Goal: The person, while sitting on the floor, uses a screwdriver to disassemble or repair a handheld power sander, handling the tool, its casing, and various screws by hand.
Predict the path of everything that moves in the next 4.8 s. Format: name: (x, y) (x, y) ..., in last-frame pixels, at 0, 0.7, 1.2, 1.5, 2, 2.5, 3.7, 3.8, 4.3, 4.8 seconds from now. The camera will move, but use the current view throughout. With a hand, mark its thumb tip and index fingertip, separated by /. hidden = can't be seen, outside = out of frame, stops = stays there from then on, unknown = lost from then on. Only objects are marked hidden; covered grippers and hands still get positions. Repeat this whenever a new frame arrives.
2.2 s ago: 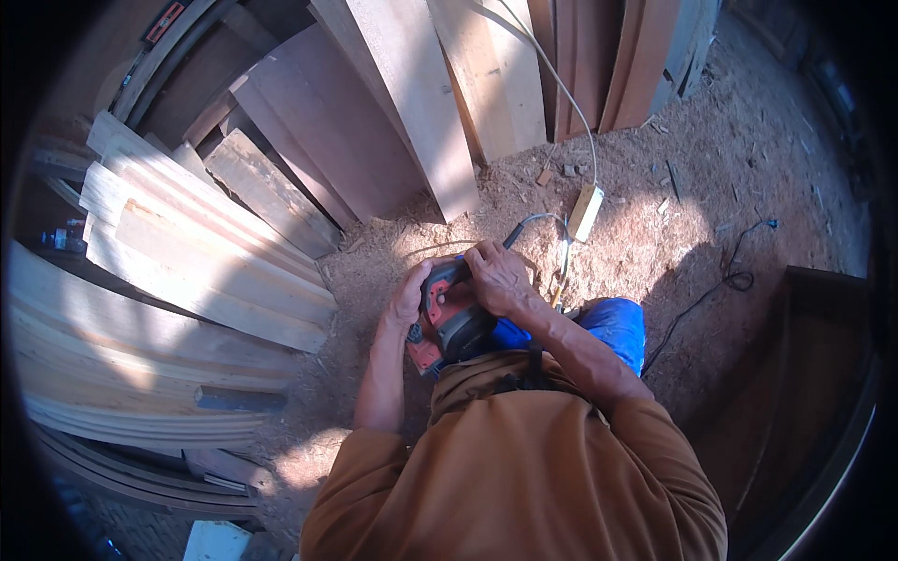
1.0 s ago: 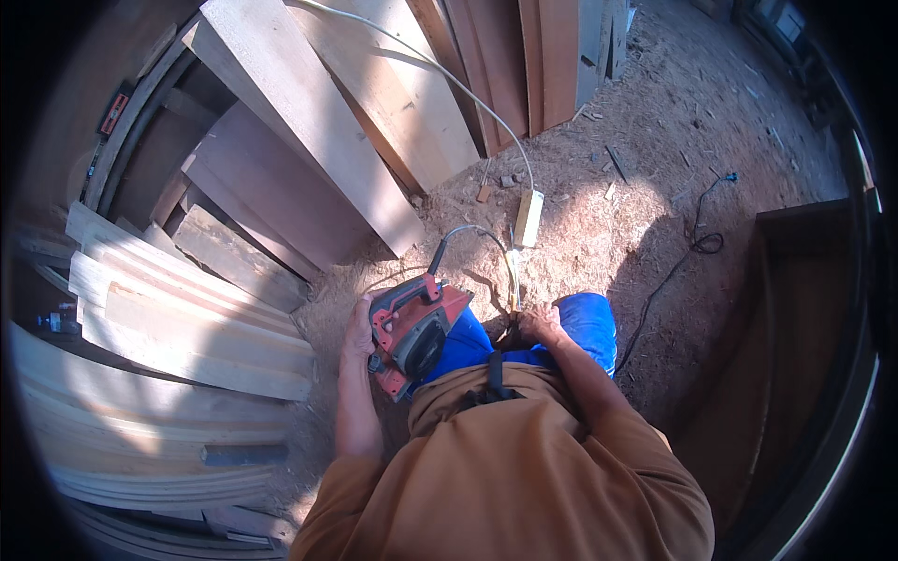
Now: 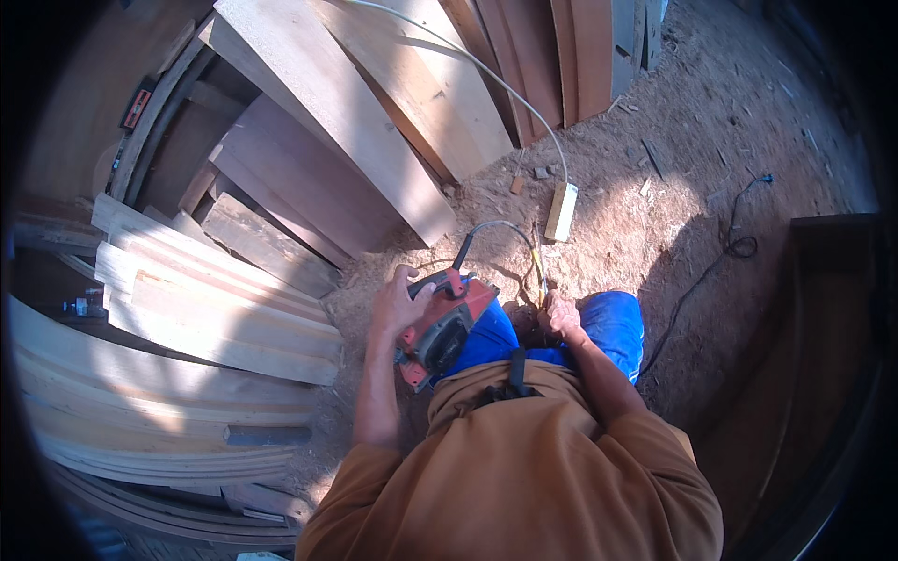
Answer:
long screwdriver with black and yellow handle: (546, 297) (525, 307) (508, 324) (506, 324) (505, 324) (503, 318) (500, 325) (500, 325) (497, 323) (491, 320)
left hand: (429, 287)/(412, 278) (426, 286)/(423, 268) (429, 296)/(434, 286) (431, 296)/(436, 288) (422, 291)/(433, 295) (436, 302)/(443, 296) (457, 311)/(452, 304) (457, 310)/(451, 303) (452, 302)/(447, 295) (430, 291)/(427, 287)
right hand: (542, 315)/(548, 307) (554, 336)/(547, 333) (540, 344)/(535, 342) (540, 340)/(538, 345) (532, 339)/(530, 345) (521, 331)/(519, 335) (511, 336)/(508, 343) (510, 336)/(508, 344) (509, 336)/(506, 344) (508, 335)/(505, 334)

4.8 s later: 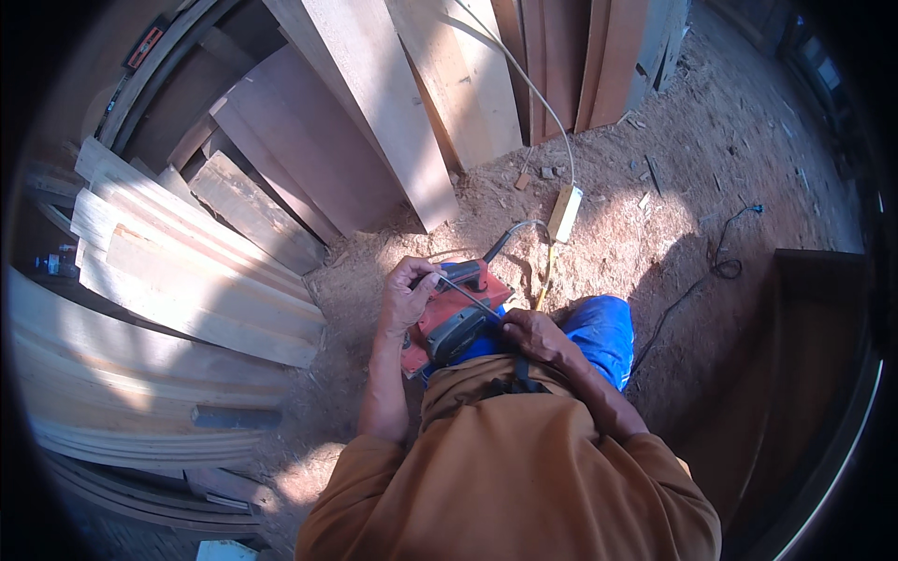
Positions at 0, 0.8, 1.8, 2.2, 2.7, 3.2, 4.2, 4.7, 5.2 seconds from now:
red and black corded power sander: (455, 314) (446, 311) (457, 299) (453, 292) (517, 269) (569, 302) (553, 315) (558, 312) (563, 312)
long screwdriver with black and yellow handle: (491, 311) (520, 322) (560, 346) (544, 350) (630, 342) (650, 350) (619, 346) (628, 351) (640, 330)
left hand: (437, 275)/(433, 270) (419, 267)/(416, 260) (455, 283)/(471, 257) (460, 275)/(463, 254) (528, 259)/(529, 236) (574, 287)/(576, 276) (554, 307)/(559, 289) (569, 280)/(566, 294) (571, 284)/(568, 302)
right hand: (508, 328)/(504, 327) (574, 362)/(561, 350) (610, 394)/(592, 369) (575, 407)/(573, 365) (660, 395)/(651, 363) (665, 391)/(662, 365) (642, 382)/(632, 365) (647, 386)/(637, 363) (672, 358)/(654, 346)

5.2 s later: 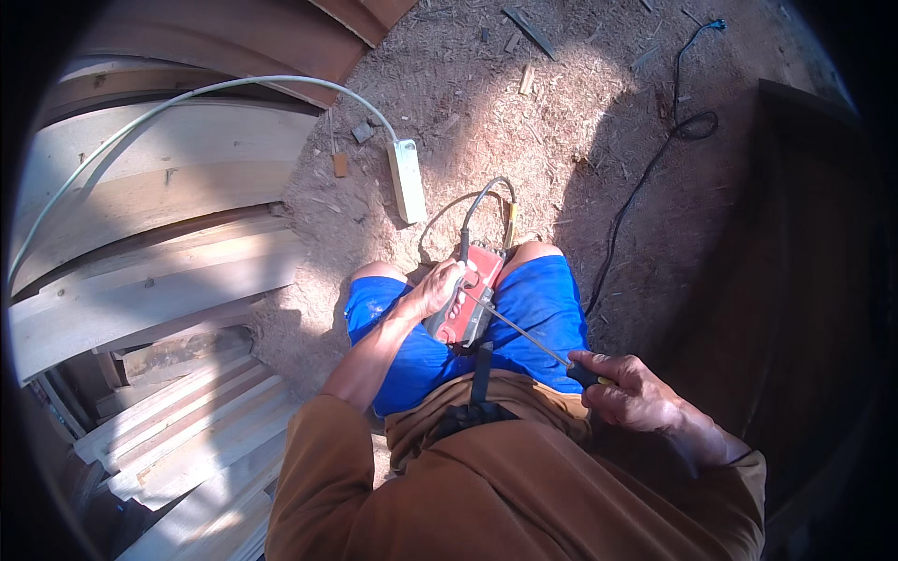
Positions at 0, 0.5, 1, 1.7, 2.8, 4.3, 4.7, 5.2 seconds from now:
long screwdriver with black and yellow handle: (547, 349) (544, 344) (544, 344) (552, 306) (553, 330) (556, 322) (558, 312) (562, 310)
left hand: (462, 259)/(474, 270) (462, 263)/(470, 278) (458, 259)/(469, 275) (454, 259)/(468, 275) (449, 258)/(465, 273) (443, 256)/(464, 274) (447, 265)/(440, 262) (531, 305)/(528, 296)
right hand: (591, 397)/(576, 358) (596, 393)/(578, 355) (601, 396)/(581, 357) (621, 321)/(601, 295) (608, 381)/(590, 333) (614, 368)/(588, 317) (616, 345)/(594, 304) (629, 303)/(621, 291)

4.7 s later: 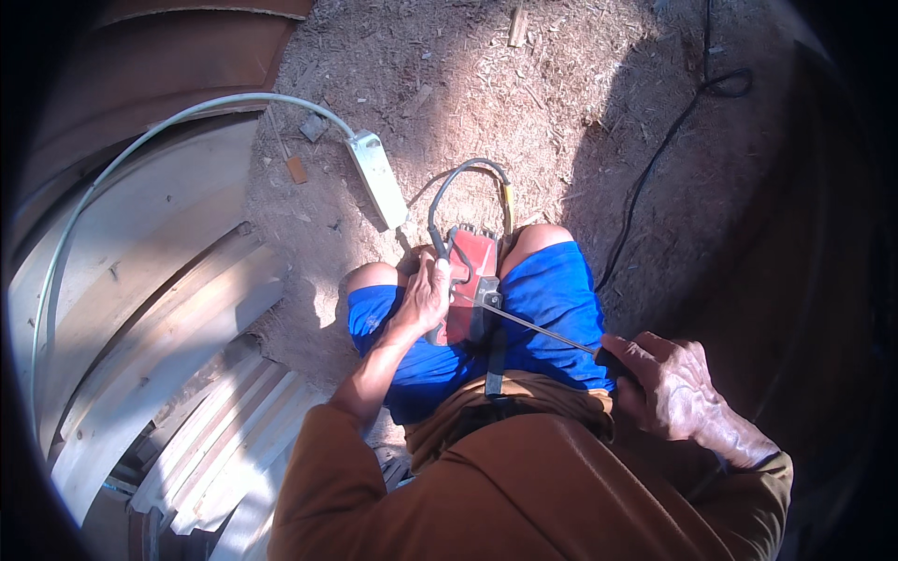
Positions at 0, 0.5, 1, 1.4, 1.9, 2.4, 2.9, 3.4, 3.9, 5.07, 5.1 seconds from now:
long screwdriver with black and yellow handle: (570, 342) (572, 337) (569, 343) (573, 341) (563, 353) (564, 335) (560, 331) (558, 336) (559, 333) (552, 335) (551, 335)
left hand: (440, 264)/(432, 253) (538, 318)/(535, 305) (533, 321)/(522, 317) (534, 320)/(518, 317) (564, 358)/(540, 343) (564, 347)/(543, 332) (558, 341)/(543, 324) (557, 350)/(535, 333) (547, 342)/(535, 328) (540, 341)/(525, 325) (539, 341)/(526, 325)
right hand: (630, 380)/(610, 337) (649, 341)/(641, 324) (628, 371)/(602, 354) (639, 364)/(609, 346) (624, 403)/(605, 364) (638, 386)/(613, 337) (644, 361)/(620, 315) (635, 386)/(612, 351) (637, 394)/(618, 341) (631, 399)/(611, 342) (631, 400)/(611, 341)

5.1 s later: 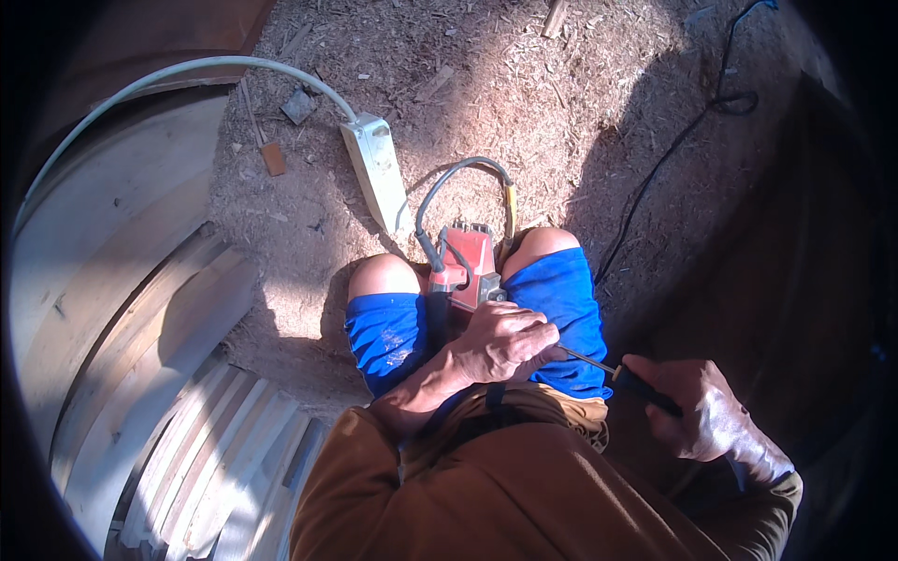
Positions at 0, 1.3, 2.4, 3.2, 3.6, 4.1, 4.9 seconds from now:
red and black corded power sander: (464, 283) (464, 283) (443, 248) (438, 255) (439, 261) (429, 269) (388, 411)
long screwdriver with black and yellow handle: (582, 356) (581, 359) (566, 196) (589, 193) stops
left hand: (555, 356)/(542, 340) (547, 354)/(536, 338) (416, 247)/(423, 244) (447, 276)/(438, 258) (447, 292)/(439, 270) (451, 325)/(415, 272) (391, 462)/(369, 429)
right hand: (655, 414)/(636, 359) (651, 421)/(629, 370) (567, 265)/(585, 232) (444, 329)/(448, 295) (454, 324)/(442, 298) (442, 322)/(438, 303) (406, 450)/(400, 428)

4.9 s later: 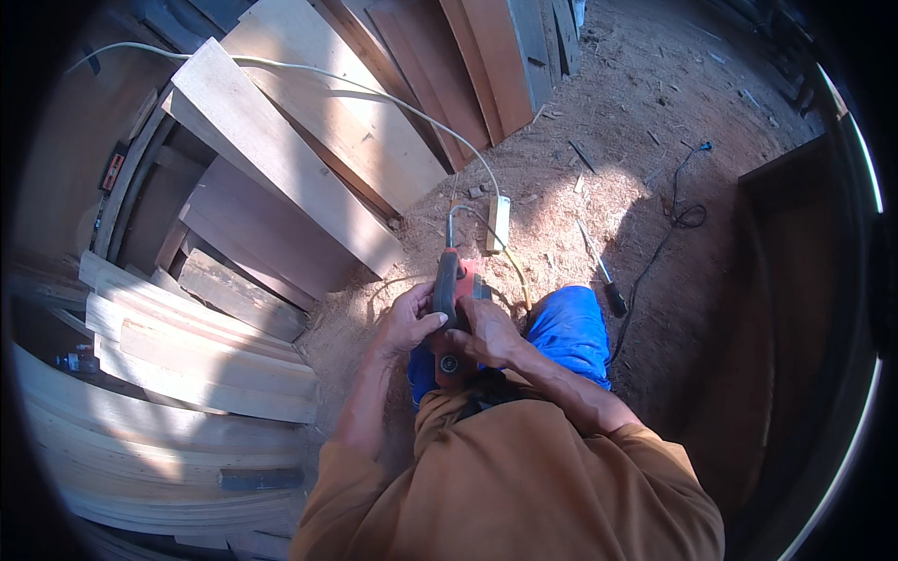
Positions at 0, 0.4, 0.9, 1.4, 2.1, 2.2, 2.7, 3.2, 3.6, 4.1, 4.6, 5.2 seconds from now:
red and black corded power sander: (453, 316) (436, 333) (437, 333) (446, 329) (422, 330) (420, 329) (420, 329) (429, 341) (423, 353) (435, 360) stops
left hand: (445, 318)/(449, 284) (427, 327)/(428, 302) (429, 322)/(429, 297) (439, 319)/(438, 300) (402, 333)/(403, 303) (401, 330)/(404, 303) (396, 304)/(403, 296) (392, 329)/(416, 301) (415, 329)/(407, 306) (418, 339)/(415, 318) stops
right hand: (453, 336)/(461, 313) (442, 342)/(442, 322) (428, 316)/(433, 287) (443, 313)/(446, 303) (406, 321)/(418, 313) (407, 321)/(417, 310) (425, 311)/(421, 300) (447, 299)/(447, 301) (451, 324)/(451, 319) (462, 307)/(455, 305) (454, 318)/(449, 314) (459, 317)/(452, 312)

